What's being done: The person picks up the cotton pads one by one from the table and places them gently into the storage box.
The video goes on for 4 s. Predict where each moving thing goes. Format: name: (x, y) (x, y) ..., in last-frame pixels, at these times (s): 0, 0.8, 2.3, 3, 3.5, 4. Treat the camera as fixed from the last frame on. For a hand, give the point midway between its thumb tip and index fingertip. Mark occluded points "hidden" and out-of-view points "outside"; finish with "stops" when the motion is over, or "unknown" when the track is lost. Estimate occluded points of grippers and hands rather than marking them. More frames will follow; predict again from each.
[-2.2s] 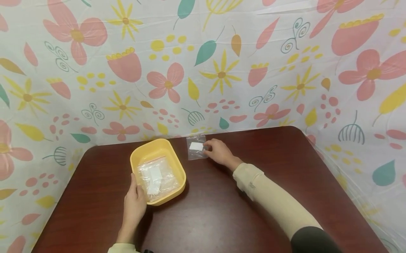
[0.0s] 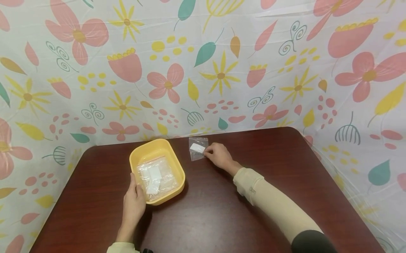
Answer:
clear plastic packet with white cotton pad: (198, 148) (200, 150) (190, 155) (151, 163) (152, 170) (153, 173)
right hand: (210, 154) (215, 153) (206, 159) (167, 161) (167, 167) (173, 178)

